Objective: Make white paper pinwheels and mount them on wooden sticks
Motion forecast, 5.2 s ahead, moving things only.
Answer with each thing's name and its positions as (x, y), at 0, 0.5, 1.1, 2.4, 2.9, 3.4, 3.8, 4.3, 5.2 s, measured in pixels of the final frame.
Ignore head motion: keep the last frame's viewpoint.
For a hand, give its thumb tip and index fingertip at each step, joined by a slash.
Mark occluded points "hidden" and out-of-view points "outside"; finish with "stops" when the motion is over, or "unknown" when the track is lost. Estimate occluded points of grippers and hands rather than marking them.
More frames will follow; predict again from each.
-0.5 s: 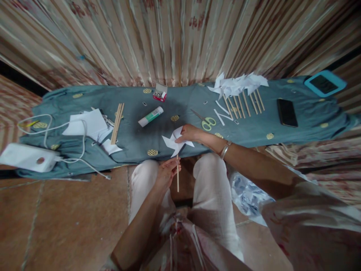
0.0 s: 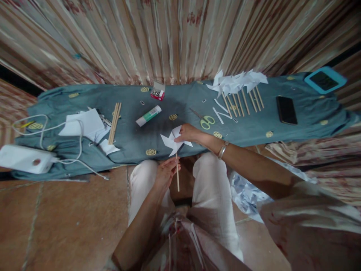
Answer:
white paper pinwheel on a wooden stick: (175, 141) (176, 141) (175, 133) (183, 110) (181, 105) (179, 105) (178, 103) (182, 102) (186, 100)
left hand: (180, 159)/(179, 158) (181, 160)/(179, 158) (181, 154)/(178, 152) (185, 128)/(182, 128) (184, 124)/(181, 124) (183, 123)/(180, 123) (182, 120)/(178, 122) (185, 120)/(181, 122) (188, 120)/(183, 121)
right hand: (173, 144)/(173, 138) (173, 144)/(173, 139) (173, 135)/(173, 131) (181, 109)/(183, 106) (180, 104)/(181, 102) (178, 103)/(181, 102) (179, 101)/(180, 101) (182, 102)/(183, 103) (186, 104)/(188, 107)

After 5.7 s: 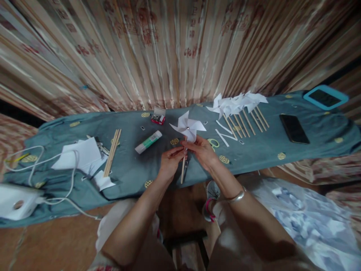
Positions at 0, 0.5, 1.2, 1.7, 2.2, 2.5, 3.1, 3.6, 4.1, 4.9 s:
right hand: (181, 143)/(185, 139) (184, 143)/(188, 141) (189, 136)/(190, 136) (198, 128)/(198, 134) (196, 130)/(198, 133) (195, 131)/(197, 132) (194, 130)/(196, 130) (194, 129)/(196, 131) (202, 124)/(202, 127) (197, 129)/(198, 130)

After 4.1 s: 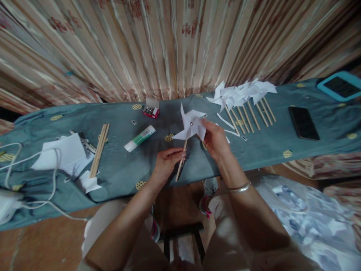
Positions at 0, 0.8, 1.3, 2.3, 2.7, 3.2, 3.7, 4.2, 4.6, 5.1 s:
white paper pinwheel on a wooden stick: (191, 125) (189, 124) (189, 124) (192, 126) (190, 125) (189, 123) (188, 123) (189, 123) (194, 125) (184, 131)
left hand: (189, 153)/(185, 150) (188, 152)/(185, 149) (188, 152)/(185, 149) (190, 154)/(186, 151) (189, 153)/(185, 150) (188, 151)/(184, 149) (188, 151)/(183, 148) (189, 151)/(184, 149) (191, 151)/(186, 146) (189, 135)/(185, 131)
right hand: (200, 119)/(200, 122) (194, 125)/(195, 126) (192, 127)/(194, 125) (204, 115)/(203, 122) (200, 120)/(202, 123) (197, 122)/(201, 127) (195, 125)/(199, 128) (195, 126)/(197, 128) (193, 127)/(194, 127) (184, 133)/(186, 133)

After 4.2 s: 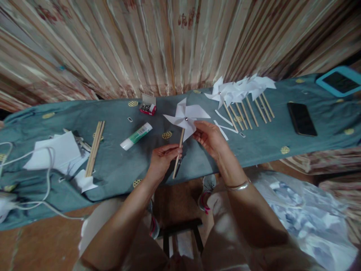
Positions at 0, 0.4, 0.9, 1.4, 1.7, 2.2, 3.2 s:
white paper pinwheel on a wooden stick: (186, 120) (191, 122) (181, 128) (177, 126) (182, 123) (184, 133) (190, 129)
left hand: (186, 149)/(182, 146) (188, 149)/(183, 144) (186, 132)/(182, 129) (180, 124)/(176, 126) (185, 121)/(180, 122) (185, 138)/(184, 133) (189, 131)/(186, 128)
right hand: (192, 123)/(194, 125) (190, 123)/(191, 124) (181, 130)/(183, 130) (210, 115)/(200, 120) (211, 112)/(208, 114) (194, 135)/(189, 128) (202, 129)/(207, 112)

